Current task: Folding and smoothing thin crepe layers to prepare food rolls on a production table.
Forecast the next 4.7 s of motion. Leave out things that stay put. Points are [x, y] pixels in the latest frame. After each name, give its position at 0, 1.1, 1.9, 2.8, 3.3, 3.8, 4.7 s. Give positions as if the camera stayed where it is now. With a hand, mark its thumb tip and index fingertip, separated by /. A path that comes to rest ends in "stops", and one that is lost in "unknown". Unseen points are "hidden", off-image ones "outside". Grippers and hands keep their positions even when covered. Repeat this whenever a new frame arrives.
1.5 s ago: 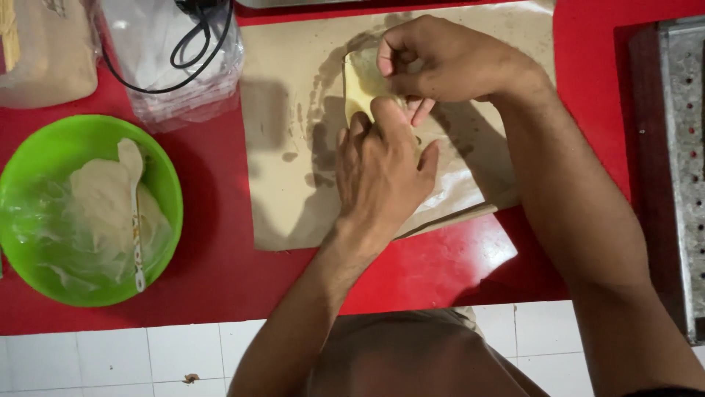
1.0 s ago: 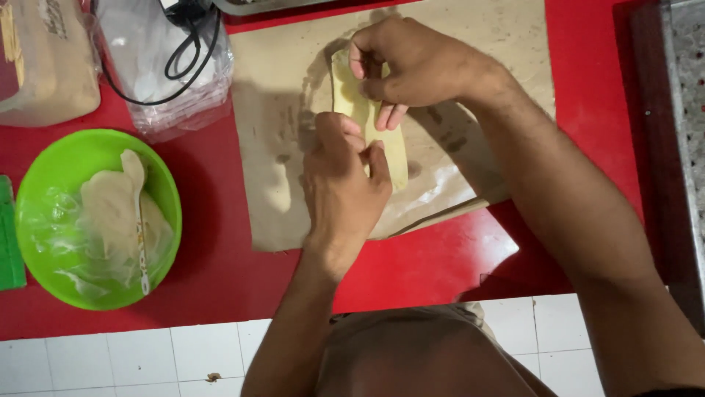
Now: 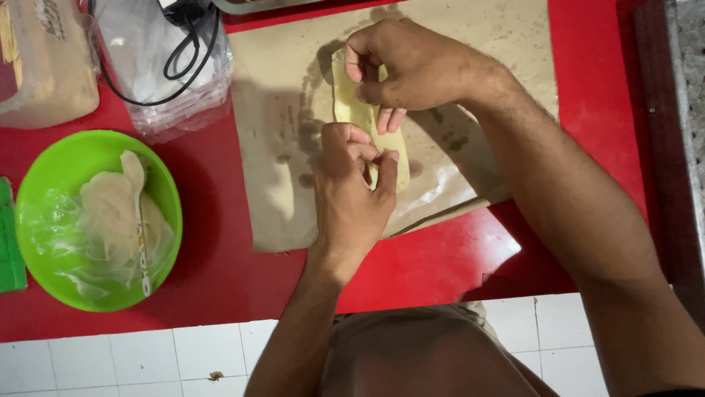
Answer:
left hand: [389, 151]/[364, 144] [368, 165]/[346, 155] [355, 157]/[373, 148] [335, 78]/[349, 58] [350, 73]/[343, 60] [345, 68]/[346, 53] [372, 68]/[365, 80]
right hand: [360, 92]/[362, 90] [356, 94]/[366, 88] [405, 200]/[399, 183] [371, 57]/[360, 52] [374, 57]/[362, 53] [401, 45]/[370, 52] [389, 49]/[373, 61]

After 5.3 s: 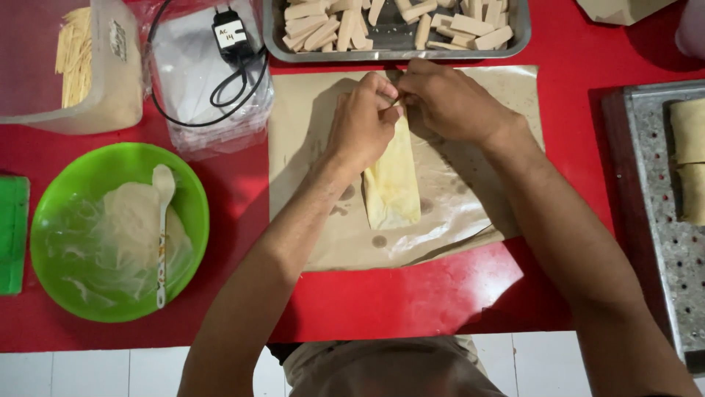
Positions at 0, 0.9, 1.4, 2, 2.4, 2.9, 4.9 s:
left hand: [401, 109]/[395, 99] [401, 119]/[386, 110] [361, 100]/[361, 100] [363, 110]/[370, 100] [352, 112]/[366, 94] [355, 115]/[373, 94] [396, 195]/[399, 187]
right hand: [418, 101]/[413, 105] [398, 103]/[397, 101] [398, 96]/[400, 97] [404, 99]/[401, 101] [402, 97]/[402, 94] [440, 97]/[410, 92] outside

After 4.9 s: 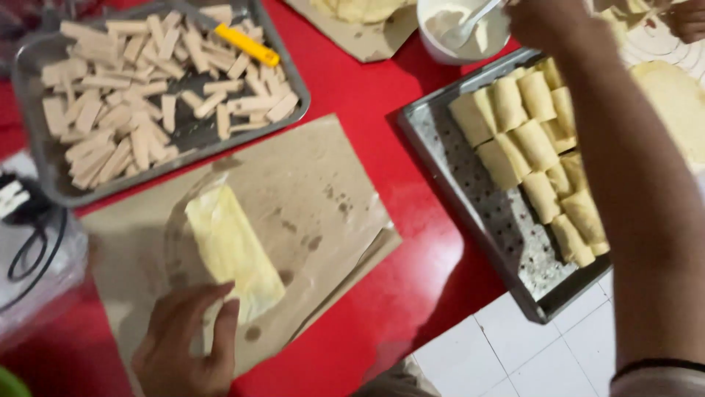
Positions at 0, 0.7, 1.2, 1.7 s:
metal spoon: [471, 22] [478, 22] [485, 22] outside
left hand: [227, 295]/[227, 287] [221, 290]/[218, 278] [212, 305]/[213, 290] [211, 320]/[211, 305]

